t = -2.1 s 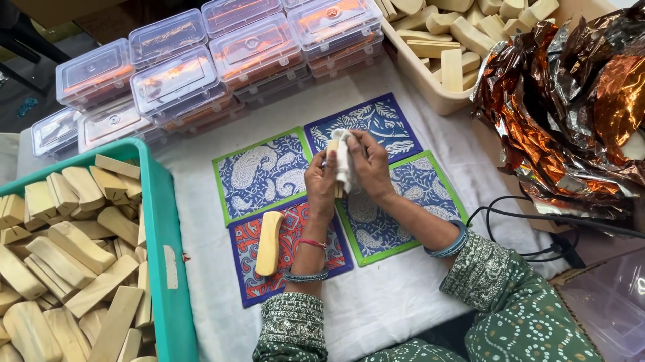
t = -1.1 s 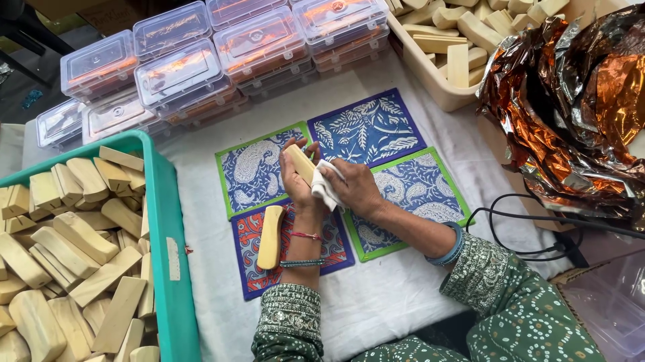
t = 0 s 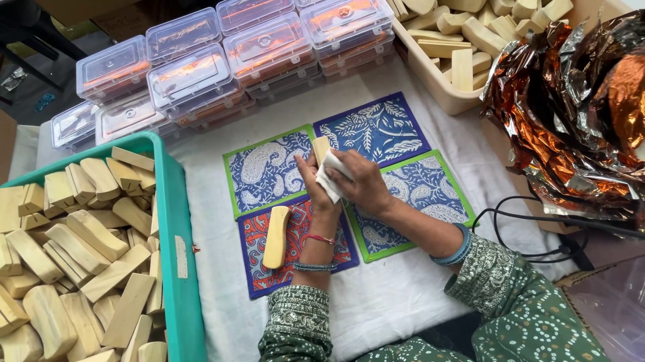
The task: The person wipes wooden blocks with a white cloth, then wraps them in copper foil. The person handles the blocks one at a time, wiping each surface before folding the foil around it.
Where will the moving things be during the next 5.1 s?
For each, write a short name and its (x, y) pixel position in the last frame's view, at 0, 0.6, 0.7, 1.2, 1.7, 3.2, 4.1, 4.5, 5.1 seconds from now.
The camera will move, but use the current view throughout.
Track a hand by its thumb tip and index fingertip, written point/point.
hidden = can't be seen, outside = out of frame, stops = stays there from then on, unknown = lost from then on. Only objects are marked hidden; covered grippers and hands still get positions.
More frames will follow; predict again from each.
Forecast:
pale wooden block with groove: (322, 153) (328, 164) (332, 168) (335, 170) (340, 168) (329, 160) (319, 158) (319, 158) (325, 161)
white cloth: (332, 176) (342, 153) (342, 159) (339, 167) (349, 144) (340, 191) (344, 174) (342, 165) (333, 174)
left hand: (296, 158)/(325, 144) (313, 151)/(325, 145) (320, 152)/(333, 146) (321, 152)/(339, 157) (334, 154)/(339, 143) (318, 148)/(325, 135) (299, 154)/(303, 146) (302, 153)/(305, 146) (314, 149)/(320, 142)
right hand: (329, 168)/(334, 149) (351, 150)/(342, 134) (346, 156)/(334, 141) (342, 170)/(334, 163) (348, 149)/(342, 139) (352, 198)/(341, 199) (351, 183)/(341, 181) (349, 178)/(338, 163) (343, 185)/(333, 173)

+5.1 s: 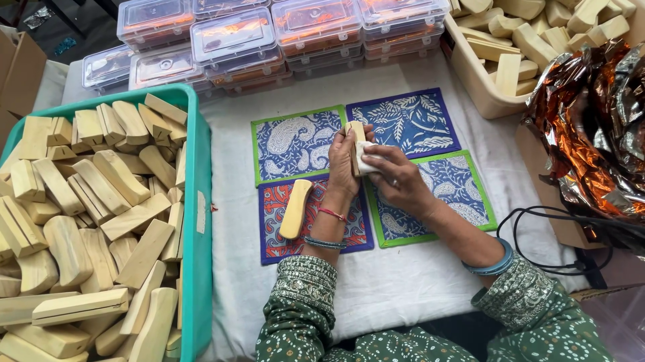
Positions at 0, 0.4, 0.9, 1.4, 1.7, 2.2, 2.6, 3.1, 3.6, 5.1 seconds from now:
pale wooden block with groove: (356, 144) (387, 170) (390, 141) (381, 143) (375, 140) (363, 146) (379, 163) (367, 153) (368, 157) (390, 164)
white cloth: (366, 158) (398, 142) (417, 139) (398, 130) (389, 130) (394, 146) (384, 136) (373, 166) (380, 150) (404, 139)
left hand: (347, 130)/(354, 124) (390, 145)/(391, 129) (384, 142)/(374, 126) (390, 148)/(363, 112) (384, 144)/(359, 101) (349, 124)/(357, 120) (364, 136)/(369, 120) (360, 135)/(369, 121) (363, 136)/(375, 122) (402, 157)/(386, 116)
right hand: (374, 171)/(366, 156) (401, 141)/(394, 126) (413, 129)/(417, 121) (401, 140)/(401, 129) (397, 146)/(387, 131) (395, 149)/(390, 134) (391, 154)/(383, 139) (384, 177)/(375, 173) (386, 163)/(377, 160) (413, 141)/(402, 132)

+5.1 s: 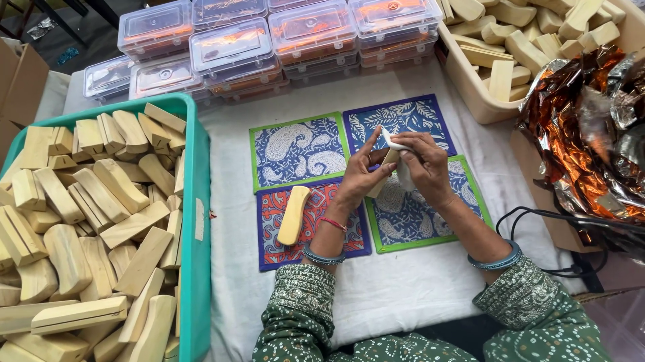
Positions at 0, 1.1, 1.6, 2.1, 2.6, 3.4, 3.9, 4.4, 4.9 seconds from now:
pale wooden block with groove: (384, 173) (353, 159) (360, 169) (343, 160) (345, 161) (381, 175) (374, 171) (358, 155) (378, 184)
white cloth: (397, 149) (362, 183) (369, 156) (382, 166) (382, 169) (394, 159) (388, 158) (359, 177) (390, 172)
left hand: (396, 166)/(380, 127) (343, 139)/(356, 132) (353, 142)/(371, 138) (320, 146)/(326, 133) (320, 147)/(336, 140) (387, 154)/(393, 144) (368, 146)/(378, 141) (341, 144)/(357, 139) (372, 151)/(383, 172)
right hand: (406, 151)/(395, 142) (377, 197)/(373, 198) (378, 172)/(367, 163) (385, 177)/(375, 174) (381, 178)/(374, 171) (386, 161)/(386, 140) (388, 157)/(384, 145) (371, 191)/(356, 178) (391, 156)/(385, 149)

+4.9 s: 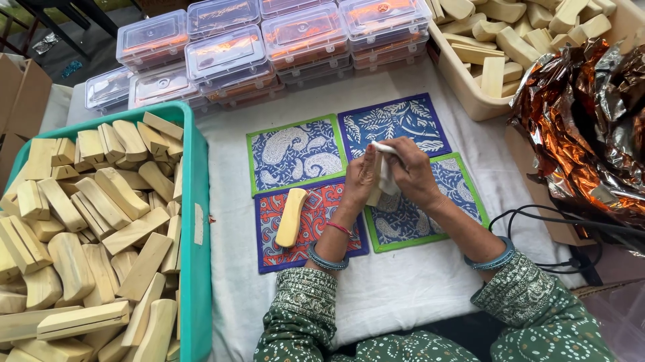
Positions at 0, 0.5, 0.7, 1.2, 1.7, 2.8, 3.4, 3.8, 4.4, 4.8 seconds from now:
pale wooden block with groove: (375, 181) (339, 154) (329, 157) hidden hidden (260, 221) stops
white cloth: (387, 169) (361, 187) (367, 188) (389, 172) (390, 175) (487, 132) (496, 151) stops
copper and silver foil sheet: hidden hidden hidden hidden hidden outside outside outside outside (621, 74)
left hand: (369, 149)/(381, 169) (319, 130)/(331, 126) (308, 125)/(318, 118) (278, 172)/(264, 146) (314, 196)/(289, 167) (381, 181)/(374, 159) stops
right hand: (387, 153)/(381, 146) (358, 194)/(356, 181) (361, 190)/(361, 182) (380, 160)/(382, 154) (381, 162)/(383, 158) (467, 148)/(478, 136) (539, 265)/(534, 244) outside outside outside

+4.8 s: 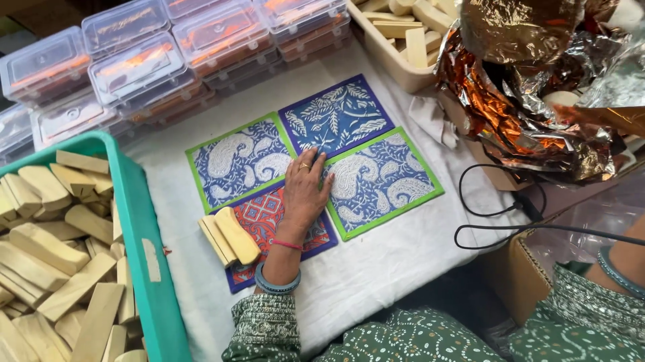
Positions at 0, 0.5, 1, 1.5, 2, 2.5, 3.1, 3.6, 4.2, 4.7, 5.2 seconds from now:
copper and silver foil sheet: (522, 28) (334, 104) (336, 177) (331, 152) (315, 131) (344, 142) (338, 179) (334, 167) (336, 169) (331, 163) (325, 152)
crumpled copper and silver foil: (615, 78) (448, 65) (581, 25) (515, 84) (515, 84) (515, 84) (515, 84) (515, 84) (515, 84) hidden hidden
left hand: (333, 174)/(323, 153) (326, 168)/(295, 139) (370, 188)/(385, 160) (385, 197)/(389, 173) (379, 200)/(379, 182) (308, 168)/(302, 145) (306, 162)/(307, 157) (289, 158)/(285, 159) (340, 178)/(321, 153) (338, 178)/(320, 150) (329, 179)/(323, 151)
right hand: (614, 94)/(623, 76) (490, 41)/(489, 22) (587, 76)/(586, 55) (544, 254)/(531, 236) (320, 162)/(311, 126) (360, 125)/(356, 131) (345, 144)/(340, 138) (348, 129)/(353, 135) (342, 130)/(342, 112) (312, 170)/(304, 156) (241, 248)/(242, 215)

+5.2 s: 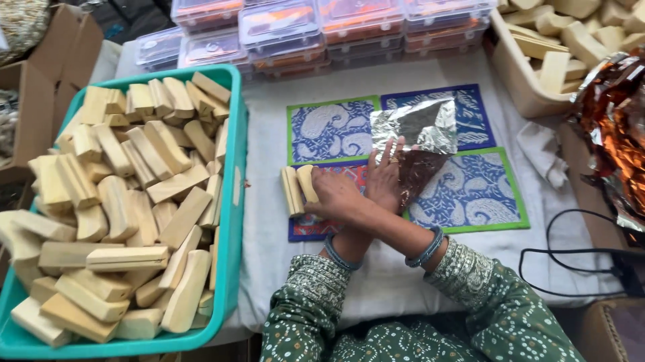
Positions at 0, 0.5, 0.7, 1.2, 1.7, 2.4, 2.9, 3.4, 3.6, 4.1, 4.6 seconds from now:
pale curved wooden block: (308, 184) (409, 121) (413, 127) (410, 128) (415, 126) (416, 129) (412, 134) (419, 143) (423, 143) (417, 142) (425, 143)
copper and silver foil sheet: (415, 146) (430, 172) (429, 171) (429, 170) (434, 172) (423, 173) (427, 179) stops
left hand: (408, 174)/(413, 145) (439, 189)/(415, 142) (439, 189)/(417, 144) (437, 189)/(421, 151) (432, 180)/(419, 151) (393, 138)/(399, 122) (408, 144)/(385, 95) (397, 147)/(397, 136) (396, 145)/(396, 139) (399, 145)/(398, 130) (404, 145)/(401, 140)
right hand: (309, 204)/(318, 177) (414, 138)/(411, 113) (423, 139)/(415, 118) (425, 138)/(409, 119) (418, 134)/(419, 116) (422, 112)/(426, 94) (432, 128)/(429, 127) (443, 139)/(442, 138) (451, 127)/(450, 127) (430, 141)/(431, 124) (432, 143)/(435, 124)

